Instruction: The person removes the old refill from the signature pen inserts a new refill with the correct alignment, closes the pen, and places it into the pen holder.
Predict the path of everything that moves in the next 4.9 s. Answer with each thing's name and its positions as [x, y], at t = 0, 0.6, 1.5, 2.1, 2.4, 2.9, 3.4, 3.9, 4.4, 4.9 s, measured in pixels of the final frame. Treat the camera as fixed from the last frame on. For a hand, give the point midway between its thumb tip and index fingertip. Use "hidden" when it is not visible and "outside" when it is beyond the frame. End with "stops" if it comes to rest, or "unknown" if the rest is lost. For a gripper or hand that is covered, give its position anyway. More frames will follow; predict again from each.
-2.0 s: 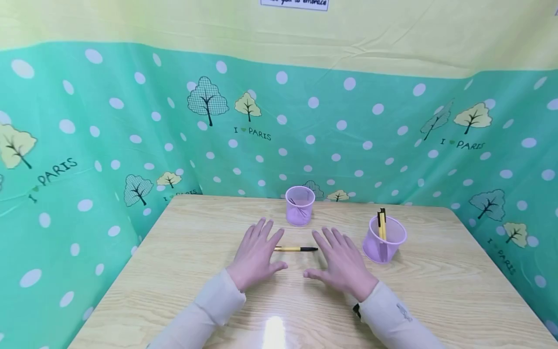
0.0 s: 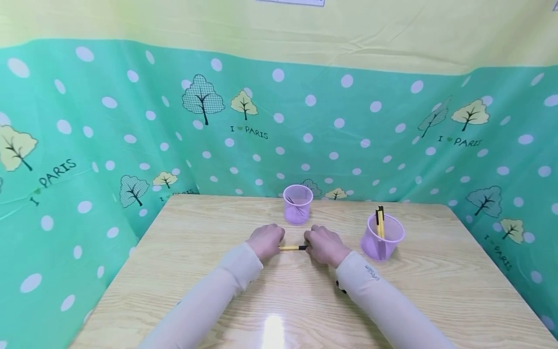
left hand: [274, 249] [274, 247] [274, 246] [279, 249] [283, 250] stops

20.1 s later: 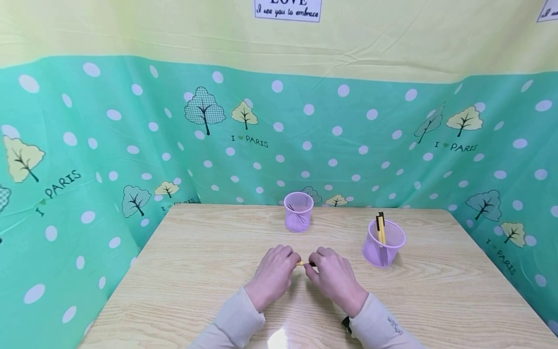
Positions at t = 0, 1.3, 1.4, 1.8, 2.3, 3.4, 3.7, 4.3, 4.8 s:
yellow pen barrel: [300, 264] [296, 262] [296, 262] [294, 262] [292, 261] [286, 260] [285, 260] [282, 264] [281, 271]
left hand: [292, 266] [290, 263] [290, 263] [288, 263] [287, 263] [280, 262] [278, 262] [274, 265] [273, 272]

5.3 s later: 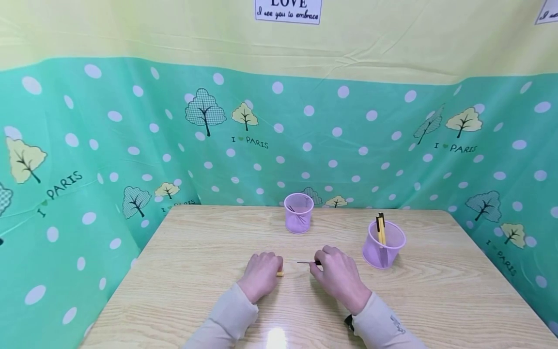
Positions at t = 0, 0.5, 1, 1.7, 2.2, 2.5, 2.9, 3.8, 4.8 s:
yellow pen barrel: [280, 274] [279, 275] [279, 274] [279, 274] hidden hidden hidden [249, 274] [249, 274]
left hand: [270, 277] [270, 277] [270, 277] [269, 276] [275, 268] [281, 265] [287, 263] [292, 266] [289, 268]

